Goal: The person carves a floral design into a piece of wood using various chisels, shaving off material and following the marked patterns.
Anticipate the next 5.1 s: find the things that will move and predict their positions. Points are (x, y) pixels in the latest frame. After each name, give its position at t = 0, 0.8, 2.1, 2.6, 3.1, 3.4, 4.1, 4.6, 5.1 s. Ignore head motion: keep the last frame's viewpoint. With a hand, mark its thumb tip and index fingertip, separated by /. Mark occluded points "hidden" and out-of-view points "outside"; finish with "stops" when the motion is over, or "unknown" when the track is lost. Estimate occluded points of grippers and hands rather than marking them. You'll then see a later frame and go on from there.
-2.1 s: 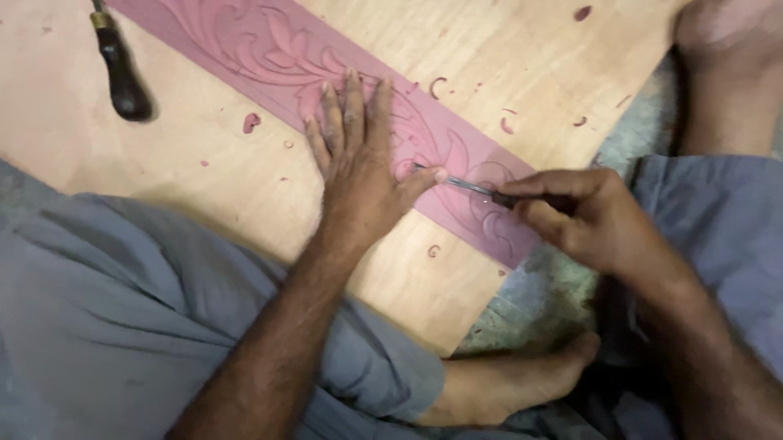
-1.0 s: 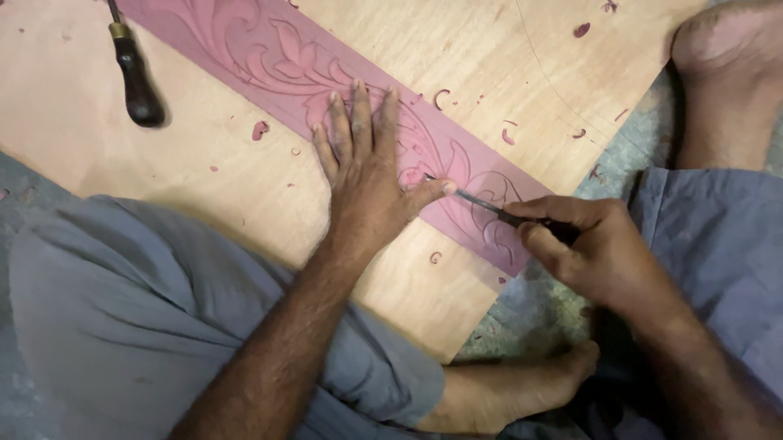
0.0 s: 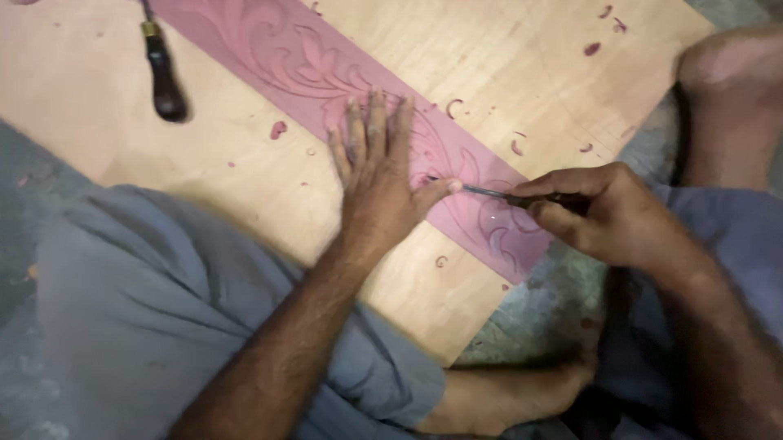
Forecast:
carving gouge with brown wooden handle: (511, 199) (546, 216) (610, 295) (574, 298) (580, 290) (591, 297) (592, 299) (583, 297) (594, 298)
left hand: (459, 188)/(403, 98) (432, 189)/(406, 95) outside outside outside outside outside outside outside
right hand: (542, 214)/(517, 193) (571, 239)/(558, 216) (621, 319)/(622, 291) (587, 318)/(588, 294) (591, 316)/(592, 289) (601, 318)/(602, 291) (607, 320)/(607, 291) (593, 320)/(594, 296) (602, 323)/(604, 296)

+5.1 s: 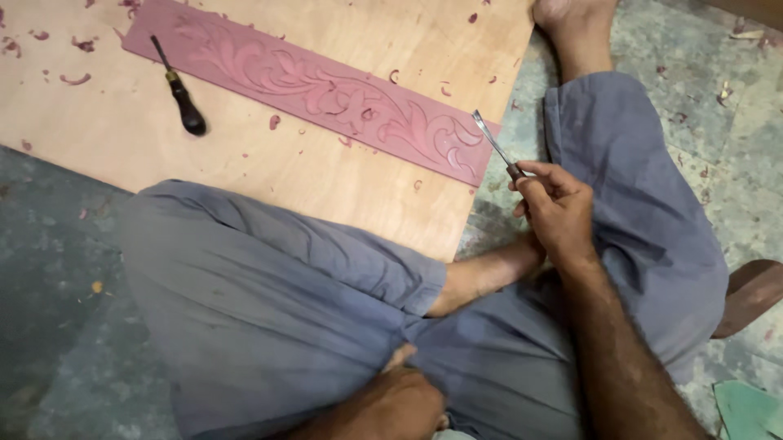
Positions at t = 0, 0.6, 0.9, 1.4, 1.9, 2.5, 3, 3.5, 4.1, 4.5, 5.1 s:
carving gouge with brown wooden handle: (511, 167) (501, 171) (498, 170) (482, 166) (459, 172) (506, 180) (510, 180) (509, 175) (499, 164) (497, 158) (493, 160)
left hand: (437, 428)/(408, 432) (443, 426)/(412, 430) (443, 430)/(409, 433) (445, 431)/(427, 419) (454, 432)/(441, 429) (452, 415)/(438, 420) (268, 131)/(253, 138) (407, 198)/(410, 186) (431, 183)/(418, 156) (436, 173)/(411, 147) (371, 137)/(360, 122)
right hand: (523, 181)/(518, 166) (514, 183)/(509, 169) (508, 185)/(504, 169) (469, 191)/(489, 191) (447, 190)/(479, 187) (498, 197)/(515, 201) (501, 197)/(516, 202) (500, 193)/(517, 199) (488, 186)/(497, 183) (488, 178)/(493, 177) (492, 182)/(494, 176)

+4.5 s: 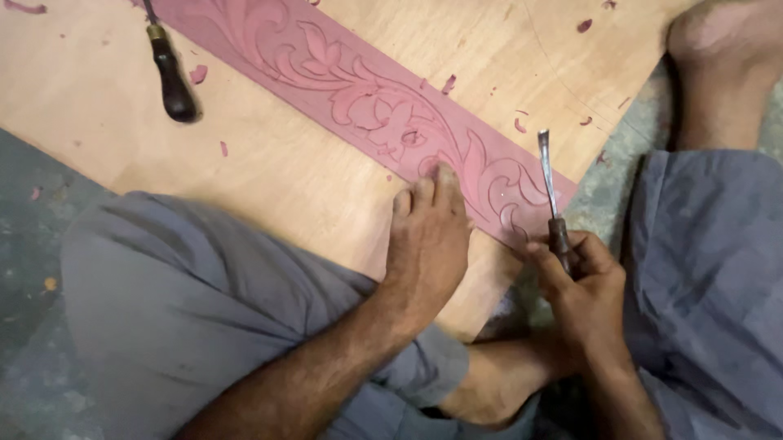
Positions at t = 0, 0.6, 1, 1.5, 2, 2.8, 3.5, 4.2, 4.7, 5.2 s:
carving gouge with brown wooden handle: (557, 222) (549, 220) (488, 196) (367, 122) (330, 151) (335, 149) (350, 148) (339, 154) (350, 149) (337, 149)
left hand: (470, 223)/(446, 176) (394, 165)/(384, 135) (423, 171)/(428, 138) (403, 150)/(391, 126) (384, 155)/(380, 178) (374, 153)/(361, 131) (390, 149)/(376, 134) (379, 149)/(361, 132) (387, 144)/(372, 126) (377, 149)/(353, 124)
right hand: (535, 245)/(542, 245) (538, 250)/(543, 240) (504, 214)/(499, 185) (320, 96)/(306, 48) (304, 175)/(305, 156) (317, 166)/(324, 159) (335, 167)/(333, 152) (334, 171)/(312, 155) (337, 168)/(335, 156) (322, 171)/(306, 151)

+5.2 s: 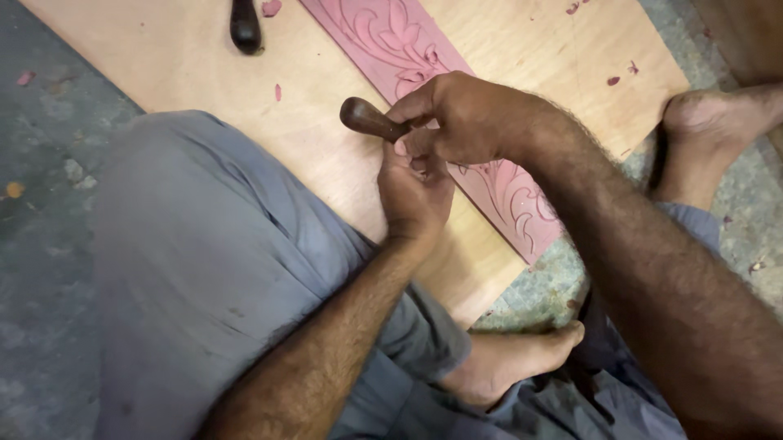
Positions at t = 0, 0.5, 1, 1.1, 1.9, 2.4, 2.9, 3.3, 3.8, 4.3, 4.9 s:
carving gouge with brown wooden handle: (411, 138) (424, 135) (415, 138) (412, 137) (424, 130) (418, 130) (421, 129) (415, 130) (415, 126) (413, 139) (427, 119)
left hand: (438, 148)/(421, 120) (444, 149)/(429, 133) (437, 145)/(424, 121) (438, 146)/(424, 121) (451, 140)/(439, 132) (446, 138)/(435, 131) (452, 140)/(436, 127) (445, 139)/(432, 126) (445, 141)/(435, 134) (448, 139)/(436, 140) (455, 135)/(442, 127)
right hand: (408, 154)/(387, 133) (421, 141)/(424, 139) (409, 155)/(393, 128) (413, 151)/(394, 124) (415, 124)/(387, 73) (405, 128)/(355, 84) (384, 112)/(351, 75) (395, 113)/(351, 82) (392, 115)/(358, 76) (385, 136)/(355, 111) (393, 83)/(376, 71)

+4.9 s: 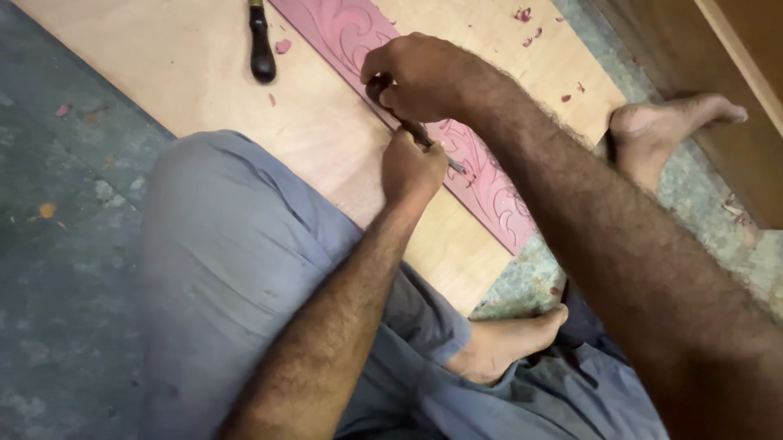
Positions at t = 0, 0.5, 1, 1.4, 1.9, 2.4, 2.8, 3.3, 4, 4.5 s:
carving gouge with brown wooden handle: (415, 130) (408, 140) (413, 130) (422, 116) (415, 115) (407, 142) (414, 139) (408, 143) (405, 150) (404, 149)
left hand: (438, 144)/(426, 138) (435, 144)/(426, 141) (438, 142)/(426, 134) (444, 130)/(431, 124) (436, 134)/(426, 125) (431, 147)/(420, 143) (441, 151)/(426, 147) (434, 151)/(422, 148) (433, 156)/(424, 160) (430, 154)/(418, 150)
right hand: (387, 99)/(371, 90) (384, 131)/(357, 115) (383, 106)/(363, 90) (400, 78)/(385, 68) (395, 87)/(380, 62) (380, 134)/(356, 108) (387, 114)/(366, 96) (374, 125)/(355, 107) (364, 138)/(347, 122) (374, 139)/(349, 122)

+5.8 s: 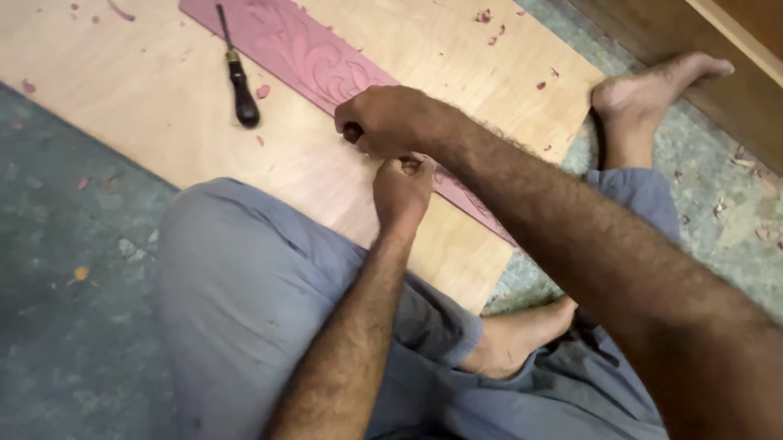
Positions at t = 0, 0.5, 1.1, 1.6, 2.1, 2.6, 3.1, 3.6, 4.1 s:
carving gouge with brown wooden handle: (394, 150) (578, 125) (549, 173) (550, 200) (543, 180) (596, 183) (604, 255) (587, 246) (597, 253)
left hand: (430, 155)/(422, 165) (452, 204)/(448, 176) (474, 206)/(478, 186) (484, 246)/(480, 245) (503, 271)/(501, 254) (471, 204)/(460, 166) (441, 200)/(448, 182) (460, 208)/(459, 181) (445, 202)/(449, 175)
right hand: (366, 146)/(350, 135) (641, 133)/(638, 135) (563, 213)/(546, 184) (557, 223)/(547, 217) (548, 200)/(538, 198) (592, 200)/(587, 198) (600, 274)/(593, 268) (579, 263)/(577, 258) (588, 271)/(585, 266)

